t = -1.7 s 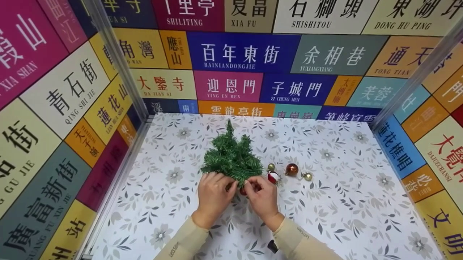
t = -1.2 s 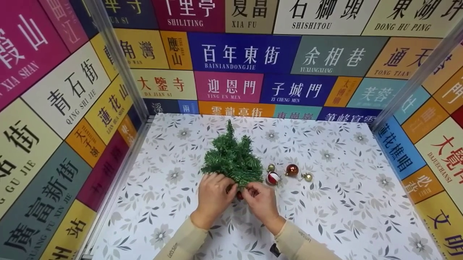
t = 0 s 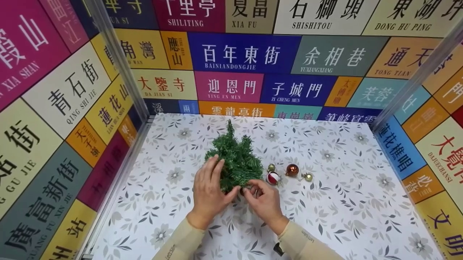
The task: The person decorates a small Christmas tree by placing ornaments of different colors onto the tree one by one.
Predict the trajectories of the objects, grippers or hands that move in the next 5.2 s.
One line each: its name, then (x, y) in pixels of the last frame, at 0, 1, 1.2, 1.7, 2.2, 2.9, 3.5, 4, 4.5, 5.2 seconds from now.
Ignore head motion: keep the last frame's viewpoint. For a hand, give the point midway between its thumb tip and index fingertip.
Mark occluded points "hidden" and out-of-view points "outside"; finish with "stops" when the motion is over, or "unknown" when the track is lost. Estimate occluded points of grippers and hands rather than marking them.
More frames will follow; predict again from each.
left hand: (235, 170) (234, 168) (234, 169) (234, 169) (234, 168) (232, 168) (228, 169) (226, 169) stops
right hand: (250, 182) (286, 183) (286, 179) (280, 175) stops

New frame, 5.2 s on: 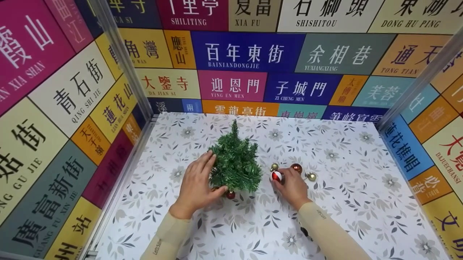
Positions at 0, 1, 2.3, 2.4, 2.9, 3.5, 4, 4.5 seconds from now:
red and white ball ornament: (276, 176) (276, 176) (276, 176) (276, 176) (274, 176) (270, 179) stops
right hand: (280, 172) (280, 173) (278, 171) (278, 171) (277, 172) (274, 175) (273, 176) (271, 177)

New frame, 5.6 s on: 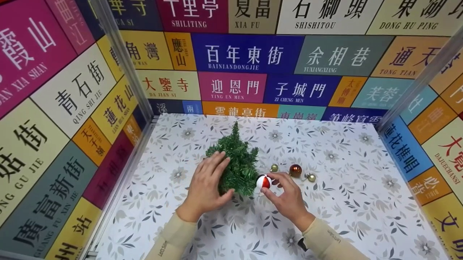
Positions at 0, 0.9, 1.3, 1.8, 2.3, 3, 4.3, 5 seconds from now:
red and white ball ornament: (263, 183) (258, 183) (258, 184) (257, 190) (254, 198) hidden (247, 208) (250, 206)
left hand: (235, 170) (252, 189) (250, 188) (247, 186) (250, 187) (250, 191) (249, 192) (246, 192)
right hand: (269, 179) (264, 179) (265, 179) (265, 187) (262, 193) (258, 196) (254, 196) (257, 193)

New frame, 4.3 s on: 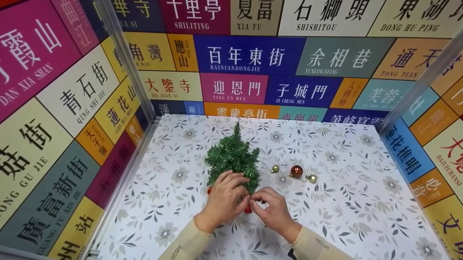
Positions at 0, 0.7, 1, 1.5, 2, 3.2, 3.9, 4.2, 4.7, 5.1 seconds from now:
red and white ball ornament: (248, 208) (250, 204) (249, 199) (249, 196) (248, 195) hidden (242, 201) stops
left hand: (251, 192) (247, 192) (248, 188) (248, 186) (247, 185) (248, 187) (250, 179) stops
right hand: (255, 196) (258, 194) (258, 191) (259, 188) (258, 187) (258, 191) (263, 191) (267, 191) (300, 176) (318, 172)

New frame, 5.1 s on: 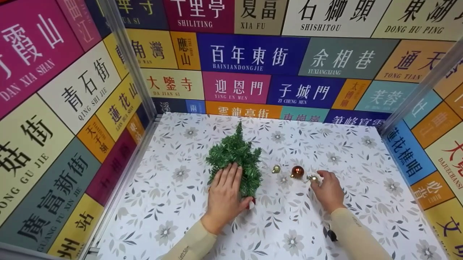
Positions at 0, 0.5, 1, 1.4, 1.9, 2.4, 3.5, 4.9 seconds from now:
left hand: (252, 178) (252, 177) (251, 177) (249, 179) (245, 180) (240, 181) (228, 180) (229, 181)

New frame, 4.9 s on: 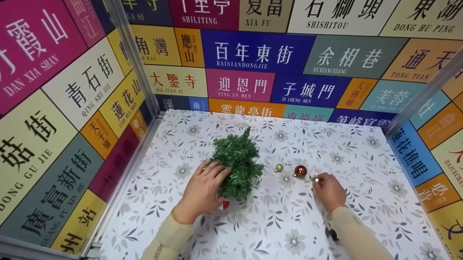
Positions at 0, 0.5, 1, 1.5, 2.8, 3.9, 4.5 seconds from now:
small gold ball ornament: (318, 180) (315, 179) (304, 176) (284, 178) (258, 186) (249, 191) (250, 194)
left hand: (232, 180) (232, 179) (233, 180) (233, 179) (238, 180) (244, 184) (237, 183)
right hand: (320, 177) (318, 175) (307, 174) (288, 176) (263, 183) (254, 188) (254, 190)

